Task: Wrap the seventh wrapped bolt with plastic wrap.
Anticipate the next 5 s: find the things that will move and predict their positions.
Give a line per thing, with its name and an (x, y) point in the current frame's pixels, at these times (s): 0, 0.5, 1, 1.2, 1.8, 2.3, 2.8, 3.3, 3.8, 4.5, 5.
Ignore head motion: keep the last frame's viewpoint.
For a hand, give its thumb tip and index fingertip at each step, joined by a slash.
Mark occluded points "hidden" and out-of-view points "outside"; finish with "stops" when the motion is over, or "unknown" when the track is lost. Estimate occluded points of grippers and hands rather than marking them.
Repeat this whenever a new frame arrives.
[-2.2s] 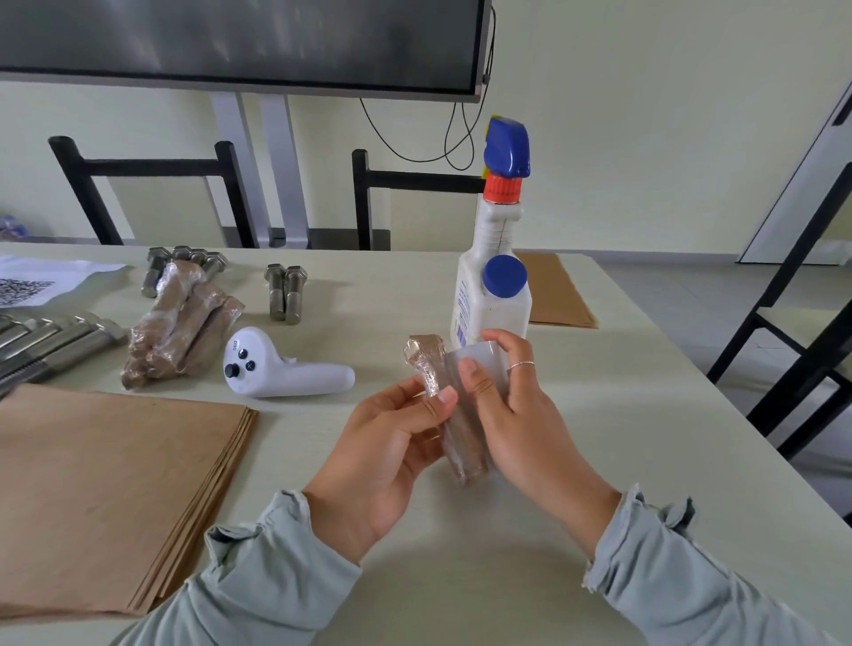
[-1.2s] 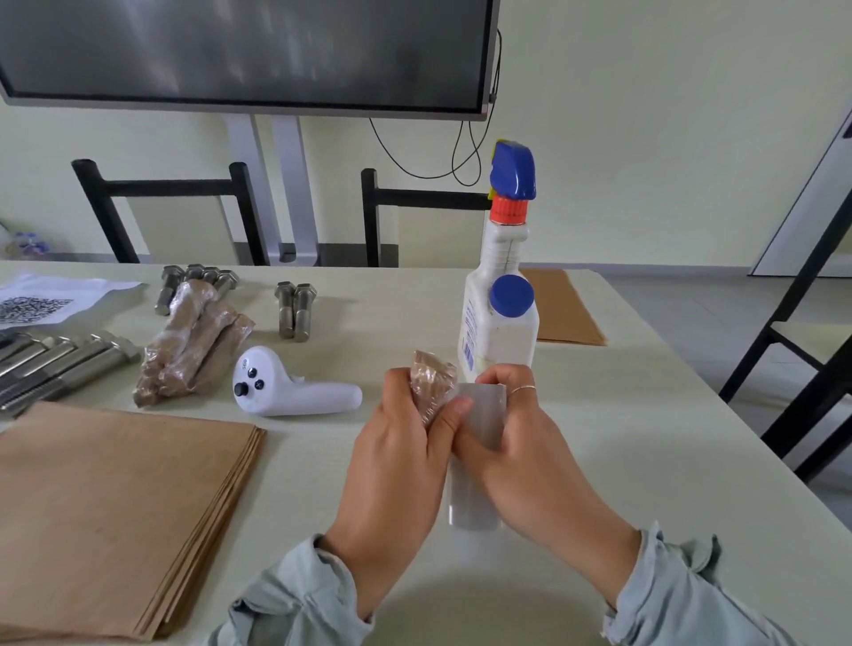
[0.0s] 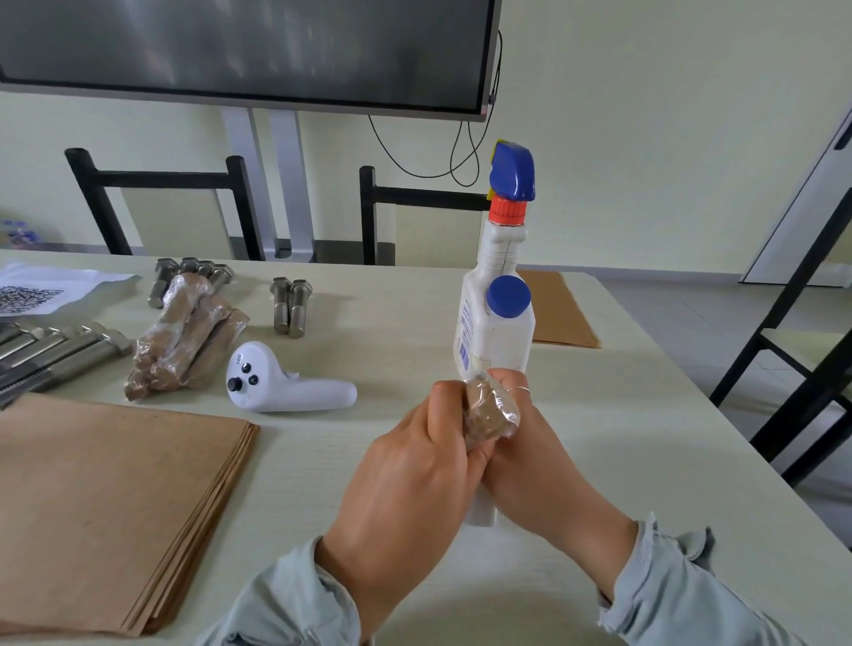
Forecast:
bolt wrapped in paper and plastic: (487, 413) (447, 384) (406, 353) (373, 338) (341, 418) (400, 475) (438, 418) (435, 421) (434, 426) (346, 386) (85, 277)
roll of plastic wrap: (481, 495) (469, 471) (460, 450) (460, 452) (485, 436) (525, 438) (521, 434) (512, 437) (510, 443) (487, 448) (486, 456)

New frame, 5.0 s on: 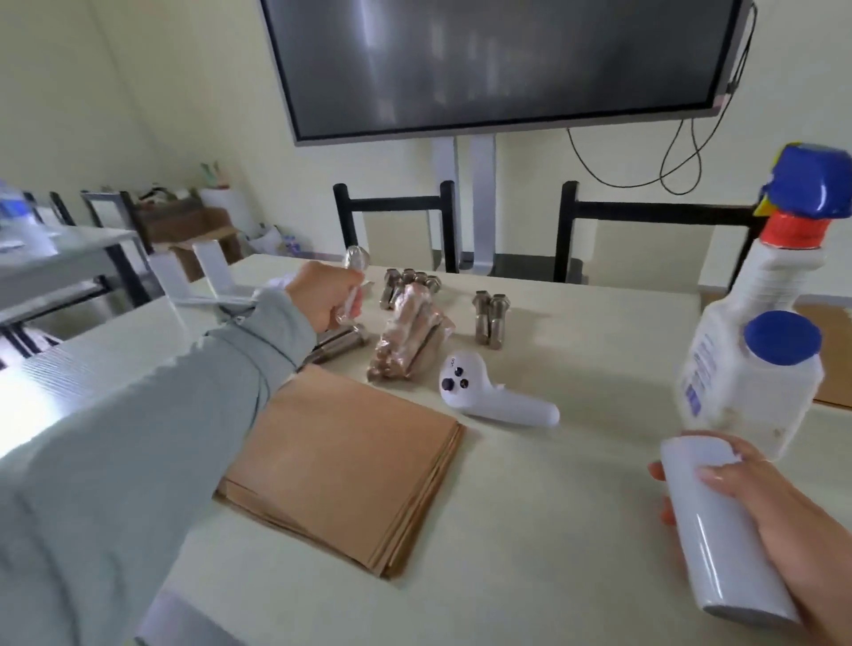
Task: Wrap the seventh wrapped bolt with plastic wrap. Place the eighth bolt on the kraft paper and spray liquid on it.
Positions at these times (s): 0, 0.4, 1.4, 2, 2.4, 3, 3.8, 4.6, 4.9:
bolt wrapped in paper and plastic: (353, 284) (378, 316) (369, 343) stops
roll of plastic wrap: (723, 529) (714, 523) (718, 508) (644, 495) (662, 478) (618, 459) (569, 414) (565, 529) (474, 509)
left hand: (362, 282)/(361, 290) (370, 329)/(372, 335) (732, 454)/(726, 443) (684, 456)/(640, 445) (622, 415)/(673, 436) (623, 403)/(619, 422) (551, 352)/(589, 390) (545, 452)/(562, 397) (676, 521)/(648, 448)
right hand: (685, 467)/(667, 442) (680, 470)/(662, 445) (717, 438)/(651, 430) (702, 450)/(683, 475) (770, 458)/(754, 483) (797, 457)/(774, 483) (830, 469)/(822, 500) outside outside

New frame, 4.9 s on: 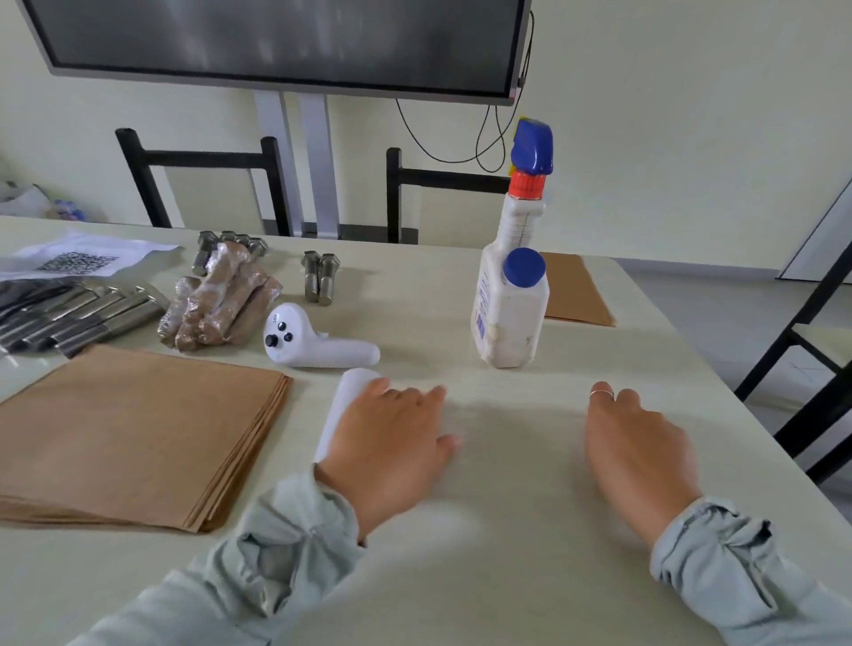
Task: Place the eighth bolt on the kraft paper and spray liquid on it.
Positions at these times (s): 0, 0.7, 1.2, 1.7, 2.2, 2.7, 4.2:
kraft paper sheet: (133, 429) (133, 429) (133, 429) (80, 429) (151, 382) (359, 402) (450, 467)
left hand: (462, 413)/(446, 364) (331, 399)/(348, 361) (231, 401)/(175, 372) (233, 404)/(192, 377) (160, 371)/(150, 400) (496, 307)/(477, 327) (341, 263)/(331, 266)
right hand: (620, 420)/(602, 383) (609, 404)/(588, 404) (613, 388)/(583, 388) (600, 394)/(579, 387) (595, 394)/(573, 390) (507, 380)/(470, 344) (547, 389)/(537, 363)

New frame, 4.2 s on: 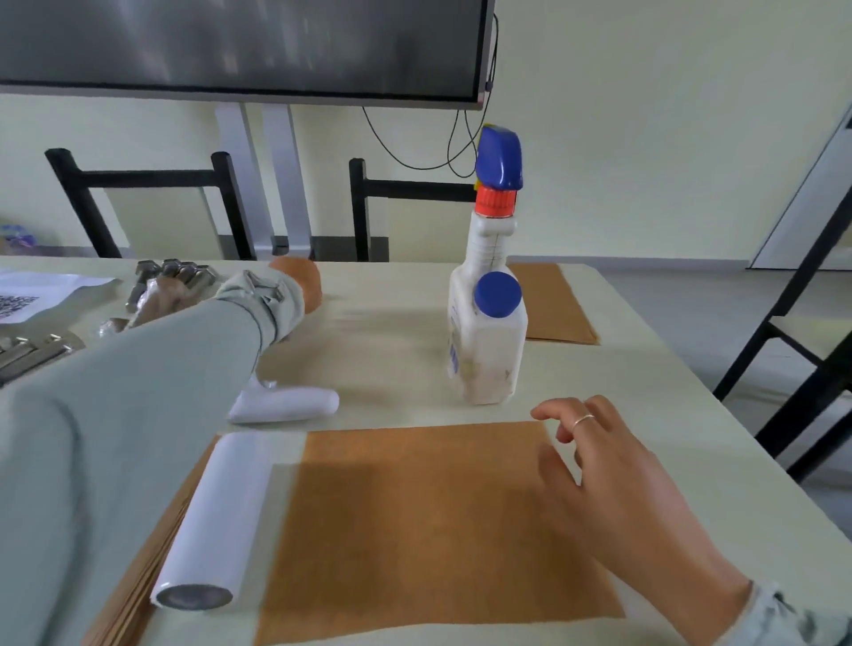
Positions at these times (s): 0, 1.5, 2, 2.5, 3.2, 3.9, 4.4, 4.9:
steel hex bolt: hidden (430, 482) (405, 507) (413, 514) (420, 510) (417, 508) (423, 511) (423, 511)
white spray bottle with blue nozzle: (489, 290) (489, 290) (489, 290) (489, 290) (518, 296) outside (600, 365) (513, 294)
left hand: (300, 290)/(289, 294) (436, 498)/(422, 478) (401, 523)/(385, 500) (420, 477)/(365, 502) (376, 422)/(361, 452) (343, 415)/(347, 438) (421, 611)/(372, 554) (398, 598)/(343, 555)
right hand: (534, 437)/(520, 406) (432, 495)/(429, 466) (405, 527)/(410, 500) (428, 481)/(443, 390) (478, 195)/(497, 195) (453, 572)/(497, 603) (512, 211)/(526, 249) (490, 182)/(512, 202)

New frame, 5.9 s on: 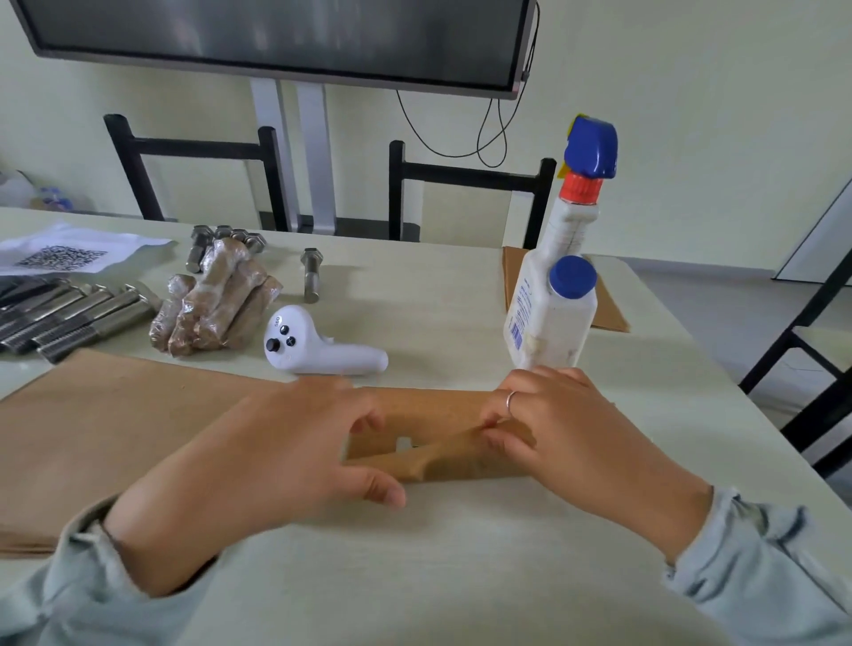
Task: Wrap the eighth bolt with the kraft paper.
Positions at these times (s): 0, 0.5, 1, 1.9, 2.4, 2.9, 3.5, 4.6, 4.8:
kraft paper sheet: (446, 440) (464, 435) (475, 433) (464, 417) (467, 418) (469, 418) (459, 447) (491, 453) (484, 422)
left hand: (415, 511)/(395, 423) (439, 450)/(405, 458) (402, 447)/(434, 425) (449, 455)/(429, 477) (429, 472)/(425, 478) (430, 442)/(427, 486) (407, 517)/(420, 472) (456, 455)/(442, 425) (446, 449)/(435, 423)
right hand: (472, 426)/(467, 423) (482, 430)/(488, 441) (475, 435)/(476, 428) (486, 413)/(470, 359) (480, 421)/(469, 419) (454, 468)/(442, 439) (457, 470)/(444, 466) (484, 434)/(498, 457) (455, 458)/(454, 410)

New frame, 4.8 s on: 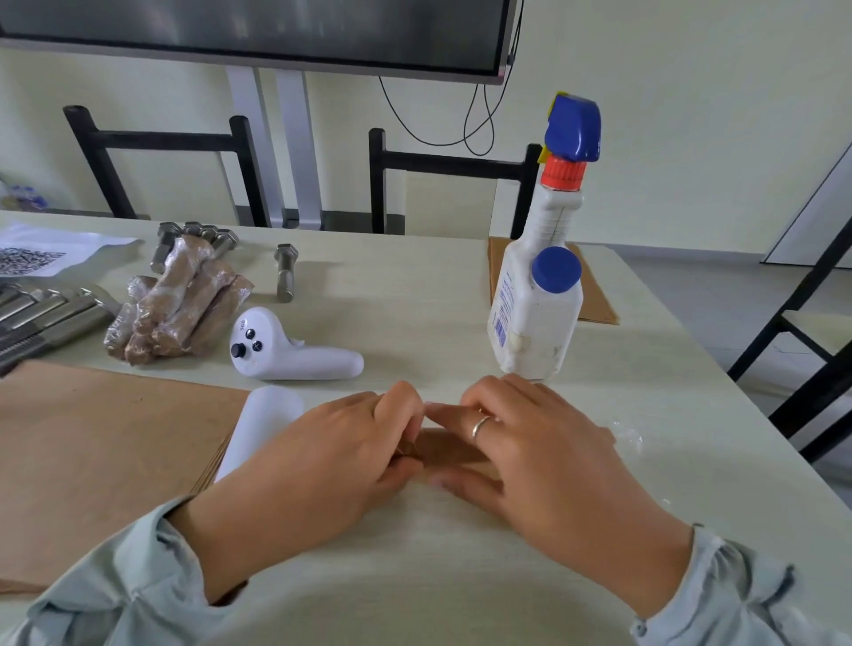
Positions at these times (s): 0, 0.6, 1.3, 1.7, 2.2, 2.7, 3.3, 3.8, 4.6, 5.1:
kraft paper sheet: (442, 450) (456, 448) (475, 462) (475, 469) (472, 471) (471, 471) (462, 471) (418, 472) (396, 477) (407, 476)
left hand: (422, 460)/(407, 435) (380, 461)/(409, 442) (380, 486)/(418, 454) (384, 490)/(432, 460) (398, 510)/(435, 478) (390, 504)/(429, 472) (392, 514)/(430, 477) (416, 482)/(441, 410) (361, 438)/(372, 432) (384, 478)/(373, 472)
right hand: (429, 472)/(431, 417) (476, 481)/(486, 471) (515, 439)/(532, 465) (525, 450)/(530, 441) (512, 495)/(489, 454) (501, 456)/(480, 466) (485, 441)/(504, 450) (446, 466)/(467, 476) (440, 475)/(464, 484) (440, 473)/(466, 481)

